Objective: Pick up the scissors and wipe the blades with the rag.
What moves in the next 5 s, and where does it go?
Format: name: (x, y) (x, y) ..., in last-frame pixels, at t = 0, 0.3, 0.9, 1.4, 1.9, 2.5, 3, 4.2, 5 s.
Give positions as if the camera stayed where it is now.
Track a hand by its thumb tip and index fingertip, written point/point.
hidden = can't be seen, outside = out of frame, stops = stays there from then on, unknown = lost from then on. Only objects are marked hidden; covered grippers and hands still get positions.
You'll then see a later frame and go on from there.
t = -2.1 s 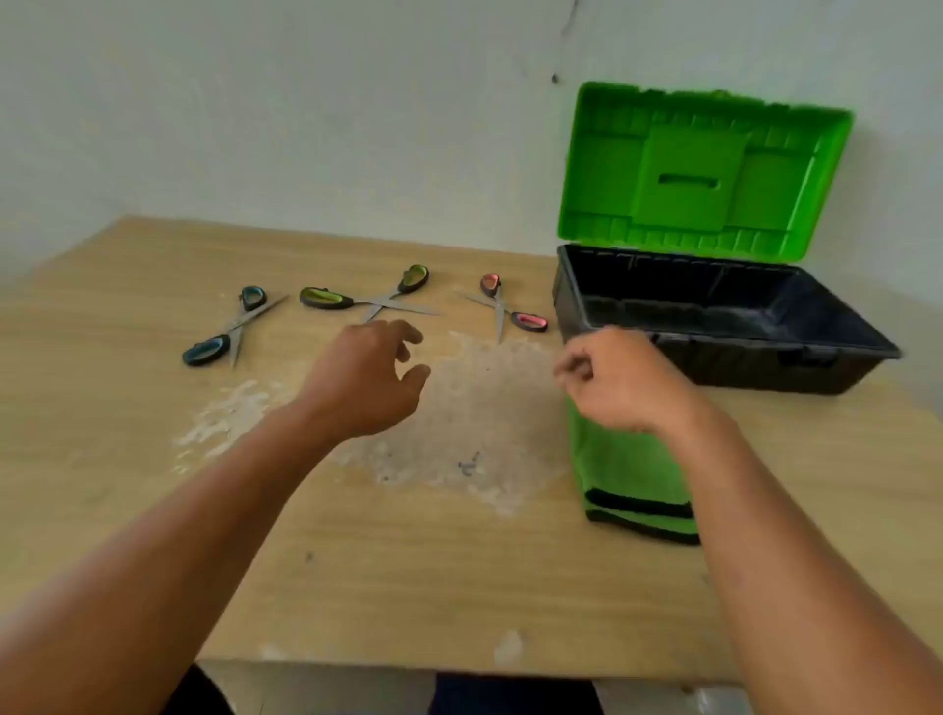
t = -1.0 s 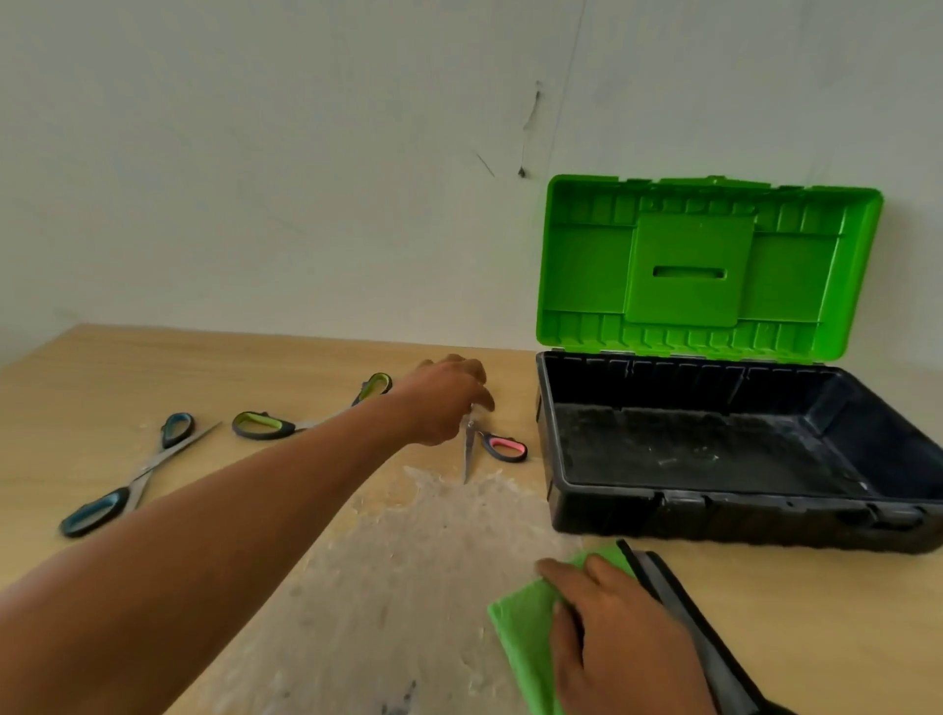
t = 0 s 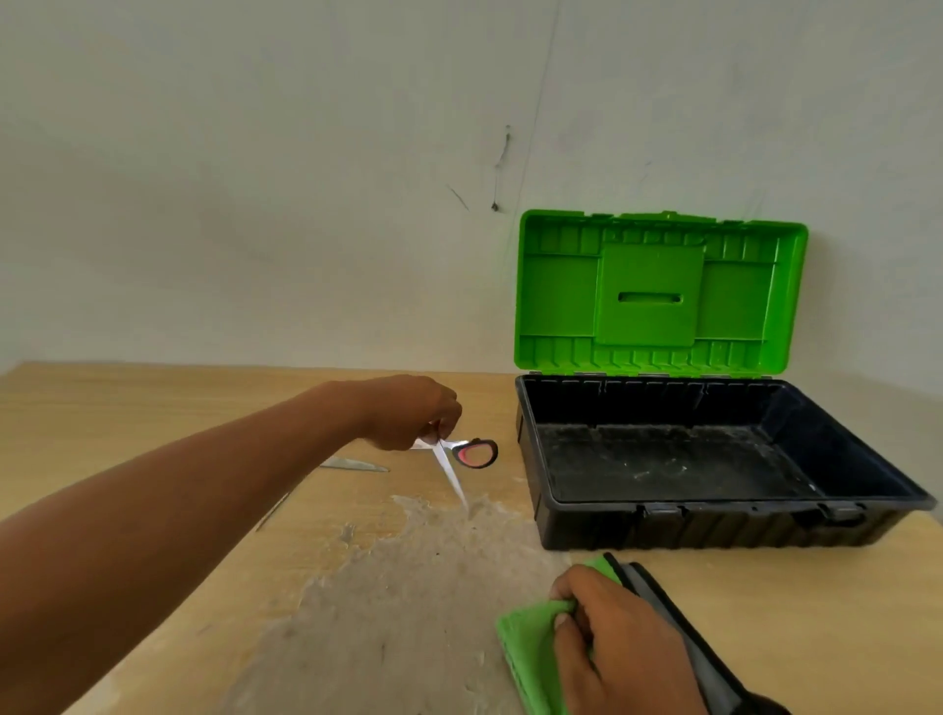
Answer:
pink and black scissors: (439, 447) (399, 446) (352, 572) (342, 582) (338, 579) (266, 535) (334, 569) (310, 571) (308, 560)
green rag with black trim: (545, 641) (580, 705) outside outside outside outside (355, 679) outside (398, 672)
left hand: (418, 427)/(434, 435) (378, 428)/(391, 434) (354, 571)/(350, 564) (351, 572)/(347, 573) (354, 558)/(356, 589) (280, 517)/(295, 523) (335, 567)/(346, 559) (318, 557)/(320, 548) (318, 548)/(320, 536)
right hand: (557, 631)/(560, 624) (578, 635)/(567, 648) (390, 591)/(368, 610) (366, 606)/(350, 593) (362, 596)/(364, 585) (335, 675)/(329, 662) (371, 623)/(345, 580) (359, 672)/(315, 666) (404, 589)/(378, 581)

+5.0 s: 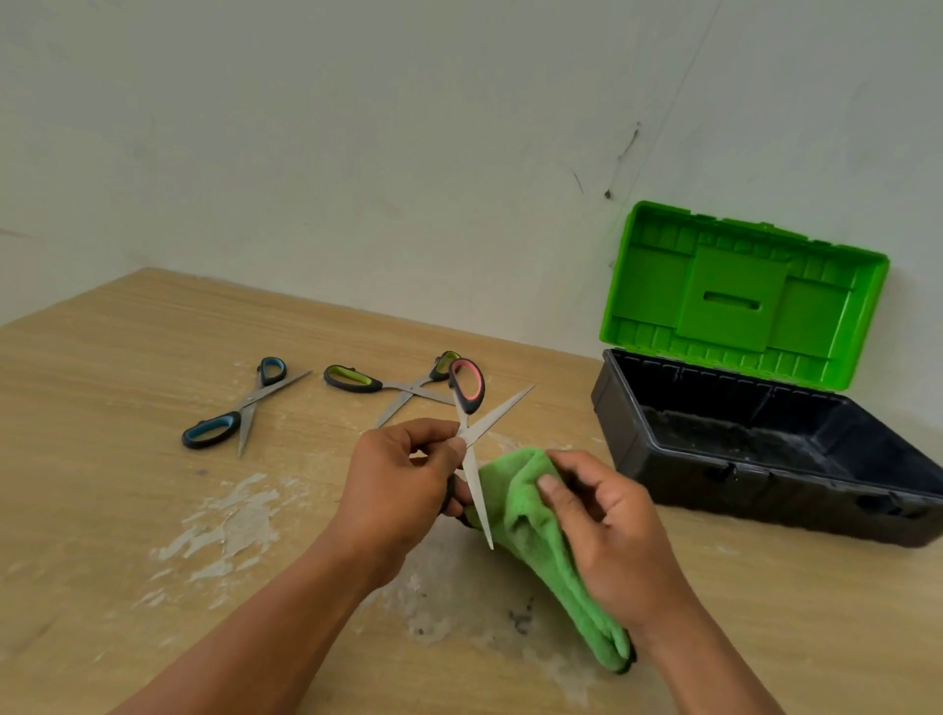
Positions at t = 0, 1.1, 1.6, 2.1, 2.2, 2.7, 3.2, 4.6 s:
pink and black scissors: (467, 439) (455, 442) (445, 429) (456, 440) (473, 450) (474, 459) (494, 465) (508, 486)
green rag with black trim: (545, 538) (507, 560) (535, 552) (561, 526) (528, 543) (510, 548) (527, 503) (558, 510)
left hand: (459, 441)/(464, 430) (453, 444)/(453, 438) (440, 434)/(436, 424) (451, 442)/(453, 433) (466, 455)/(468, 446) (466, 461)/(472, 455) (493, 474)/(504, 479) (500, 491)/(504, 496)
right hand: (539, 482)/(520, 470) (485, 513)/(479, 498) (518, 498)/(513, 482) (555, 465)/(553, 443) (511, 493)/(502, 468) (496, 524)/(483, 506) (514, 478)/(516, 446) (558, 449)/(560, 435)

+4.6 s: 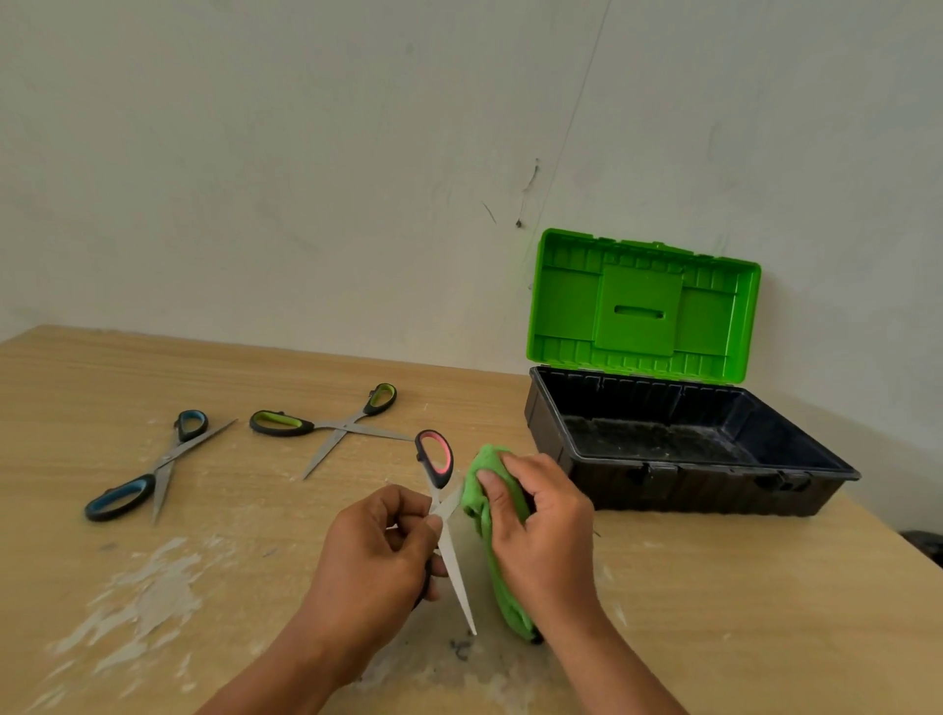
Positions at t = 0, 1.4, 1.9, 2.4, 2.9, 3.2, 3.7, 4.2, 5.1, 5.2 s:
pink and black scissors: (439, 515) (421, 504) (422, 504) (428, 508) (429, 510) (430, 510) (424, 505) (435, 495) (438, 510) (435, 512)
green rag with black trim: (489, 531) (523, 504) (457, 507) (484, 507) (477, 504) (477, 496) (512, 512) (468, 567) (480, 539) (474, 545)
left hand: (432, 520)/(435, 524) (415, 509)/(422, 515) (417, 512)/(423, 517) (421, 514)/(422, 520) (422, 520)/(427, 526) (421, 522)/(426, 527) (417, 510)/(426, 517) (433, 522)/(440, 526) stops
right hand: (484, 471)/(486, 458) (521, 454)/(529, 438) (454, 521)/(438, 474) (470, 496)/(468, 450) (470, 505)/(465, 455) (472, 500)/(467, 451) (519, 466)/(521, 434) (451, 489)/(466, 484) (470, 480)/(481, 464) (461, 486)/(470, 471)

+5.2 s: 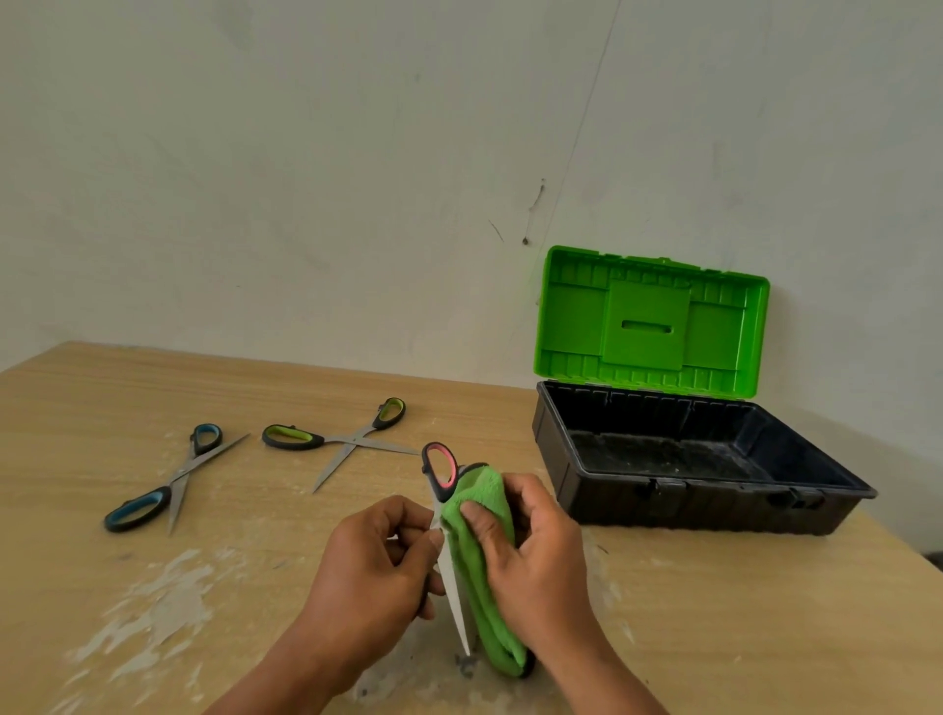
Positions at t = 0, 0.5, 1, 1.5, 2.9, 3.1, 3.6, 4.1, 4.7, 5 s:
pink and black scissors: (441, 526) (430, 522) (431, 523) (427, 526) (414, 522) (417, 528) (413, 511) (426, 516) (432, 530) (433, 529)
green rag with black trim: (479, 560) (505, 520) (462, 520) (453, 523) (453, 512) (474, 496) (510, 509) (457, 539) (467, 522) (464, 528)
left hand: (434, 534)/(437, 531) (424, 525)/(430, 530) (425, 532)/(428, 531) (426, 532)/(432, 535) (405, 482)/(437, 516) (418, 525)/(428, 531) (408, 528)/(401, 490) (434, 536)/(432, 504) (427, 545)/(431, 517) (430, 546)/(433, 521)
right hand: (466, 501)/(476, 486) (517, 484)/(524, 460) (464, 527)/(455, 482) (446, 543)/(436, 499) (472, 534)/(457, 498) (497, 520)/(486, 477) (524, 483)/(521, 465) (447, 534)/(445, 490) (455, 529)/(453, 496) (450, 522)/(450, 499)

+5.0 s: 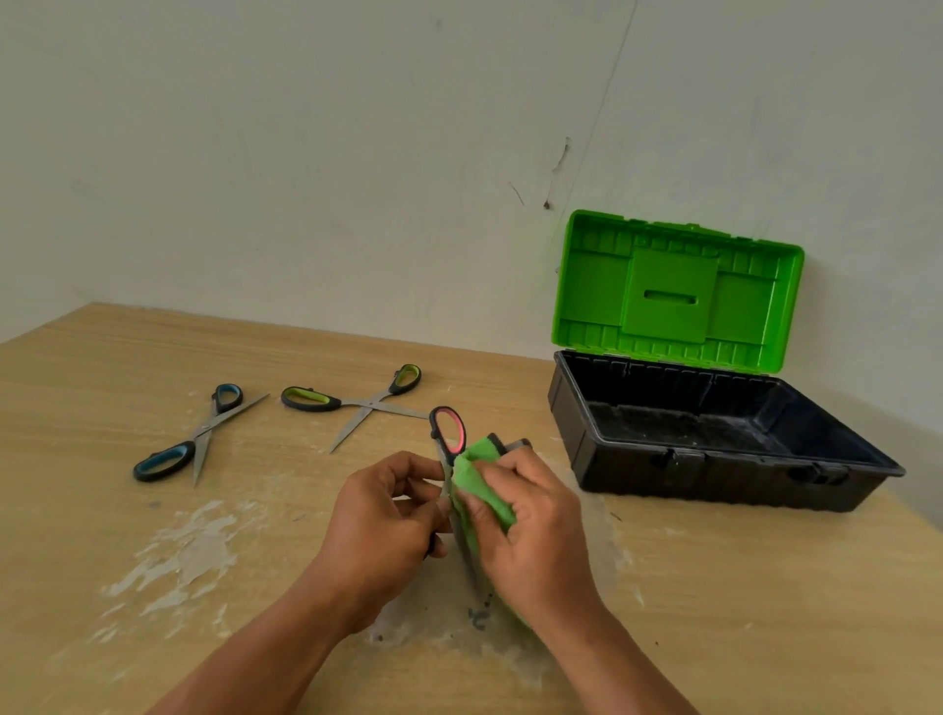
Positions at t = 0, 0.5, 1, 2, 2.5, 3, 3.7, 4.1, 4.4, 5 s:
pink and black scissors: (448, 489) (446, 480) (461, 489) (437, 474) (425, 468) (416, 465) (415, 466) (426, 489) (424, 484) (413, 476)
green rag with black trim: (479, 489) (497, 506) (498, 515) (462, 489) (515, 487) (447, 518) (504, 514) (440, 544) (443, 550) (452, 566)
left hand: (445, 506)/(449, 482) (441, 491)/(441, 466) (451, 506)/(458, 483) (439, 499)/(440, 479) (414, 483)/(416, 461) (408, 489)/(419, 462) (407, 474)/(408, 451) (417, 497)/(427, 476) (414, 490)/(422, 472) (405, 484)/(408, 466)
right hand: (465, 483)/(465, 460) (513, 448)/(501, 460) (495, 453)/(510, 456) (467, 507)/(449, 465) (519, 480)/(511, 436) (438, 519)/(422, 474) (497, 510)/(479, 496) (477, 541)/(417, 525) (478, 542)/(418, 529) (491, 557)/(425, 559)

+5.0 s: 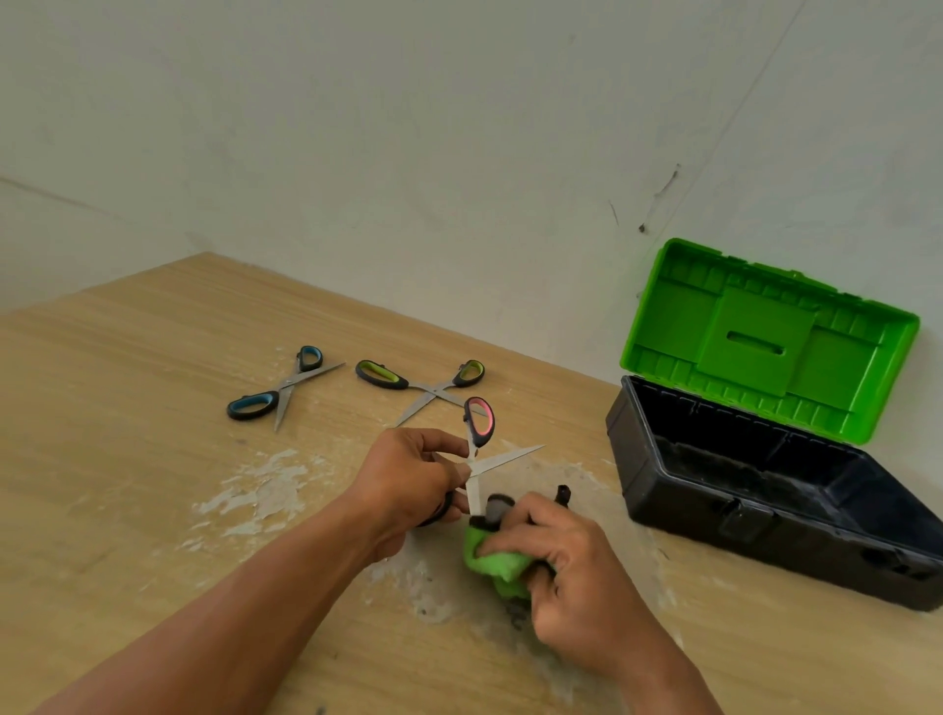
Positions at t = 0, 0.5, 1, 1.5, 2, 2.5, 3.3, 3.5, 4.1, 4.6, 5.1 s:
pink and black scissors: (473, 467) (470, 462) (476, 465) (481, 467) (467, 453) (493, 465) (522, 495) (522, 495) (517, 489) (506, 484) (483, 463)
green rag with black trim: (500, 562) (499, 570) (507, 578) (505, 519) (494, 569) (537, 539) (576, 527) (603, 514) (550, 499) (615, 482) (587, 571)
left hand: (464, 473)/(470, 456) (462, 466)/(468, 451) (467, 472)/(472, 454) (466, 483)/(482, 464) (456, 459)/(461, 440) (483, 470)/(489, 449) (514, 504)/(522, 473) (511, 504)/(520, 477) (506, 500)/(520, 482) (496, 492)/(503, 469) (477, 466)/(481, 447)
right hand: (538, 563)/(475, 548) (536, 572)/(475, 558) (540, 579)/(479, 569) (499, 512)/(478, 471) (510, 569)/(464, 550) (522, 501)/(522, 470) (585, 464)/(594, 468) (630, 455)/(635, 466) (537, 467)/(550, 455) (598, 475)/(618, 445) (568, 499)/(586, 532)

